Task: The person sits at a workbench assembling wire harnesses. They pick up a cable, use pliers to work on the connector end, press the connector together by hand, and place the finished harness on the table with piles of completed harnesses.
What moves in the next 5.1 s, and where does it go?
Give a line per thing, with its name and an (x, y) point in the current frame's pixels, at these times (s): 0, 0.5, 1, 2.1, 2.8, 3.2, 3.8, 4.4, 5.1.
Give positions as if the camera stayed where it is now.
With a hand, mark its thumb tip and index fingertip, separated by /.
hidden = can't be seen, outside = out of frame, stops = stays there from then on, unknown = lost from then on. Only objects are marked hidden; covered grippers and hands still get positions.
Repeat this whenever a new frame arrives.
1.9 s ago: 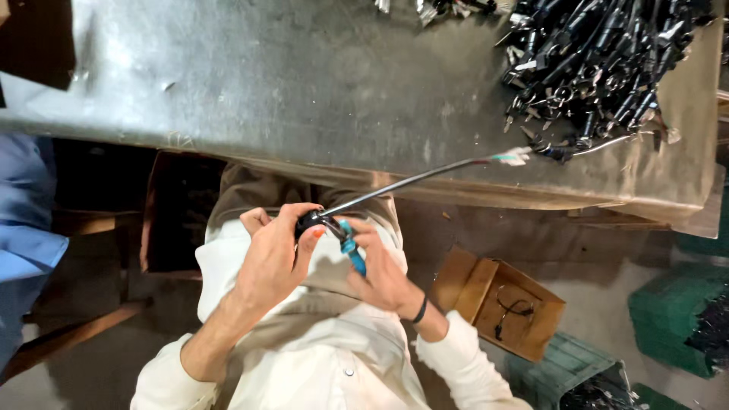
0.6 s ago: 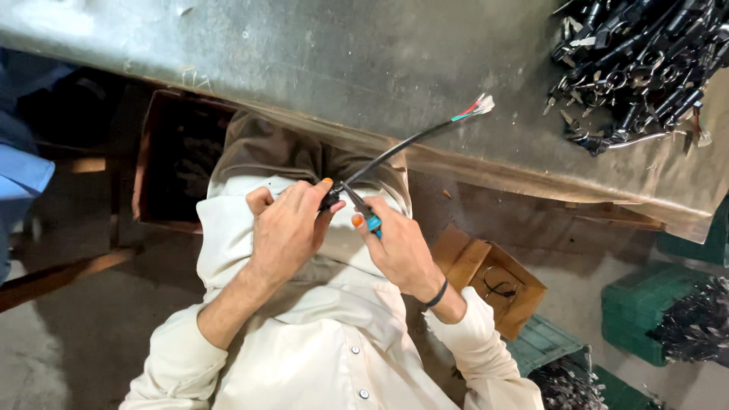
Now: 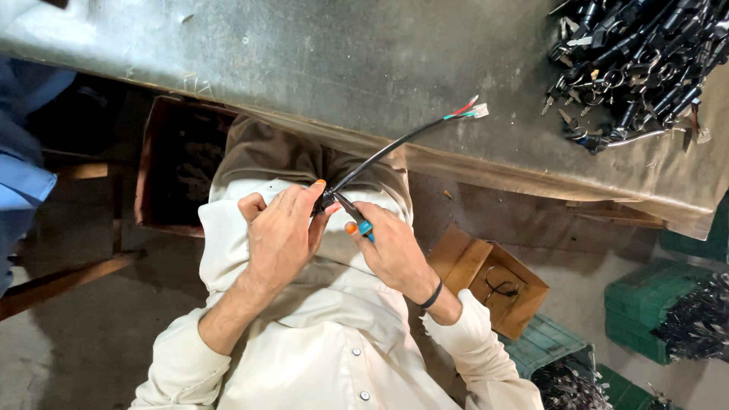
blue-handled needle-nose pliers: (361, 222) (363, 226) (378, 222) (525, 5) outside stops
black key-switch wire harness: (388, 148) (396, 156) (441, 199) hidden hidden hidden hidden hidden hidden
black key-switch wire harness: hidden hidden hidden hidden (354, 125) (330, 120) (437, 213) (458, 216) (475, 213)
left hand: (334, 208)/(321, 183) (339, 211)/(328, 185) (353, 256)/(343, 228) outside (371, 143)/(374, 139) (329, 129)/(349, 136) (362, 162)/(391, 152) (415, 246)/(416, 226) (388, 231)/(384, 191)
right hand: (350, 229)/(354, 206) (353, 230)/(359, 213) (358, 215)/(370, 196) (481, 70)/(529, 47) (386, 210)/(382, 196) (348, 239)/(359, 243) (505, 250)/(519, 267) (516, 180)/(499, 179) (419, 214)/(412, 208)

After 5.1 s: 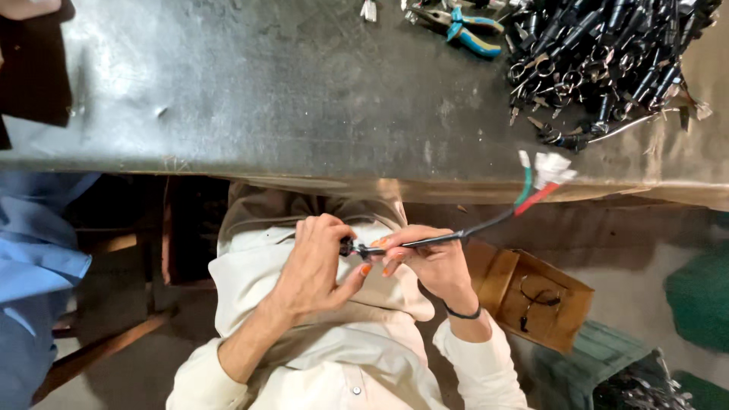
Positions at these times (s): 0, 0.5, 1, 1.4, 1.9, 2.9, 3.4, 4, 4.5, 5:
blue-handled needle-nose pliers: (459, 26) (459, 26) (459, 26) (459, 26) (459, 26) (459, 26) (459, 26) (352, 251) (485, 177) (340, 251)
black key-switch wire harness: (444, 239) (442, 250) (435, 240) (418, 281) (410, 234) (410, 226) (371, 207) (338, 188) (335, 162) (342, 178)
left hand: (364, 268)/(351, 233) (350, 245)/(359, 225) (353, 267)/(361, 263) (348, 265)/(340, 251) (344, 256)/(344, 235) (348, 265)/(356, 227) (320, 277)/(300, 246) (296, 239)/(288, 215) (290, 222)/(279, 197) (296, 232)/(288, 210)
right hand: (391, 248)/(385, 242) (379, 236)/(380, 228) (379, 258)/(374, 246) (368, 274)/(360, 262) (359, 255)/(349, 241) (365, 252)/(364, 246) (437, 61)/(477, 15) (358, 280)/(343, 253) (462, 214)/(471, 193) (348, 298)/(330, 260)

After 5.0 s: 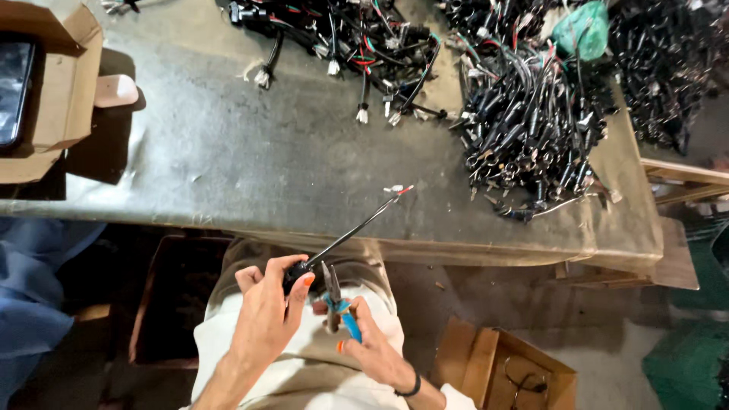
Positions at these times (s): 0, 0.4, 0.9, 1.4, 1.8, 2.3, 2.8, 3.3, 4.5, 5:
blue-handled needle-nose pliers: (338, 305) (337, 305) (341, 295) (334, 309) (335, 314) (351, 316) (352, 314) (423, 184) stops
black key-switch wire harness: (347, 235) (348, 244) (354, 258) (341, 230) (346, 235) (376, 283) (335, 236) hidden hidden hidden
black key-switch wire harness: hidden hidden hidden hidden hidden hidden hidden hidden (385, 273) (368, 278)
left hand: (308, 278)/(302, 260) (307, 292)/(300, 273) (311, 308)/(303, 289) (304, 296)/(293, 280) (309, 303)/(298, 285) (332, 353)/(320, 329) (309, 304)/(292, 286) (419, 91)/(420, 69) (324, 303)/(326, 286) (317, 293)/(318, 269)
right hand: (346, 348)/(331, 311) (347, 333)/(339, 301) (335, 302)/(330, 277) (326, 318)/(327, 300) (330, 320)/(325, 300) (329, 297)/(343, 305) (356, 321)/(347, 301) (401, 201)/(420, 169) (441, 258)/(434, 250) (411, 286)/(411, 283)

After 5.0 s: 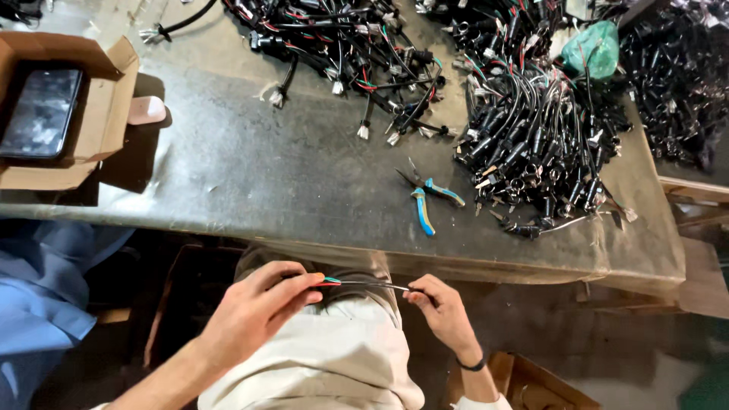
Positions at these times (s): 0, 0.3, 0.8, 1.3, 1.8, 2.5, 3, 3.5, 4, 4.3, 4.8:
black key-switch wire harness: (367, 284) (362, 275) (301, 260) (340, 282) (412, 314) (418, 303) (404, 342) (408, 304) (432, 296) (403, 274) (392, 257)
left hand: (315, 294)/(316, 271) (285, 244)/(289, 236) (336, 279)/(329, 286) (280, 247)/(302, 224) (349, 312)/(345, 289) (340, 327)/(351, 320) (341, 330)/(336, 313) (352, 318)/(348, 301) (359, 315)/(382, 294) (343, 313)/(356, 277) (347, 309)/(337, 280)
right hand: (411, 295)/(411, 293) (404, 302)/(409, 294) (345, 347)/(363, 350) (405, 324)/(423, 325) (363, 302)/(368, 288) (374, 309)/(365, 303) (360, 336)/(353, 321) (371, 315)/(356, 304) (373, 313)/(369, 307) (363, 301)/(359, 300) (418, 211)/(433, 207)

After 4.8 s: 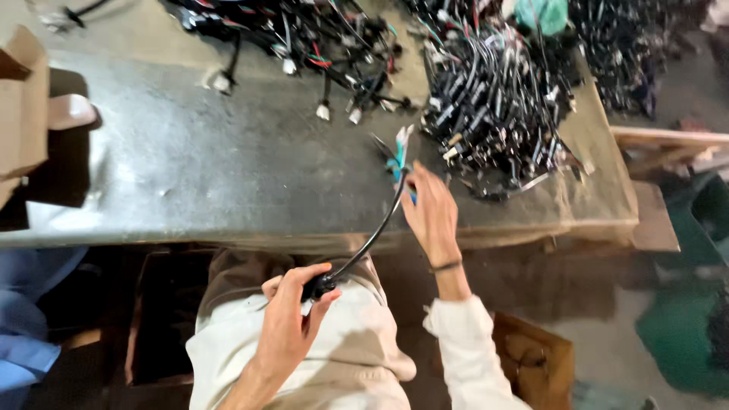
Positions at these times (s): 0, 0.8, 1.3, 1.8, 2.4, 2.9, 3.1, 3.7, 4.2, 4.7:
blue-handled needle-nose pliers: (398, 169) (334, 278) (333, 299) (338, 309) (348, 313) (374, 287) (390, 182) (402, 161) (402, 167) (402, 167)
black key-switch wire harness: (374, 237) (343, 239) (336, 233) (339, 237) (360, 261) (337, 224) hidden hidden hidden hidden
black key-switch wire harness: hidden hidden hidden hidden hidden hidden hidden (369, 50) (332, 60) (292, 94)
pile of black key-switch harnesses: (496, 105) (496, 105) (496, 105) (496, 105) (496, 105) (496, 105) (496, 105) (496, 105) (517, 98) (524, 103)
left hand: (336, 293)/(322, 266) (306, 291)/(294, 276) (307, 297)/(294, 277) (315, 301)/(301, 280) (319, 334)/(308, 313) (325, 270)/(309, 255) (471, 183)/(442, 115) (370, 78)/(371, 71) (338, 86)/(337, 79) (302, 149)/(300, 150)
right hand: (393, 187)/(408, 181) (340, 289)/(338, 270) (331, 310)/(327, 287) (331, 317)/(329, 299) (332, 309)/(336, 302) (379, 289)/(370, 272) (384, 221)/(400, 194) (396, 166)/(412, 141) (458, 109)/(461, 94) (465, 139)/(471, 124)

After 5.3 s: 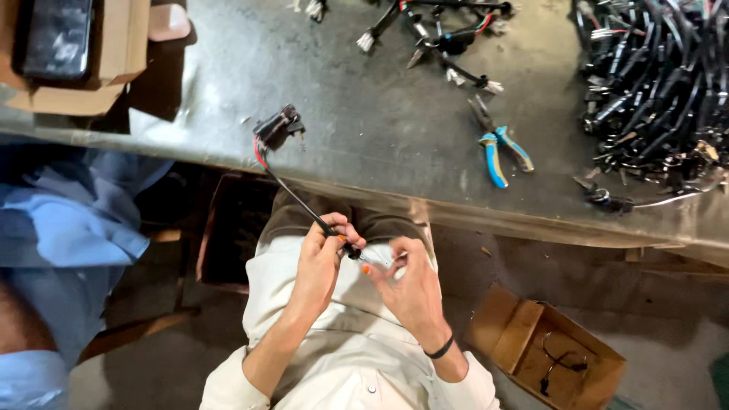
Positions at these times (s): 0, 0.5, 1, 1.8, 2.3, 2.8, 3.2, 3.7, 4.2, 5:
black key-switch wire harness: (298, 200) (254, 183) (316, 200) (359, 190) (375, 224) (372, 219) (404, 221) (470, 250) (472, 259) (455, 292)
left hand: (341, 236)/(345, 219) (257, 198)/(273, 208) (311, 205)/(328, 220) (379, 268)/(410, 242) (379, 229)/(399, 216) (384, 257)/(388, 245) (339, 186)/(369, 153) (387, 265)/(387, 244) (375, 281)/(382, 281) (383, 279)/(379, 262)
right hand: (370, 269)/(390, 256) (320, 320)/(333, 321) (335, 286)/(339, 296) (401, 259)/(406, 266) (412, 286)/(423, 300) (406, 292)/(415, 303) (467, 287)/(471, 293) (420, 245)/(421, 230) (406, 277)/(408, 263) (396, 286)/(394, 272)

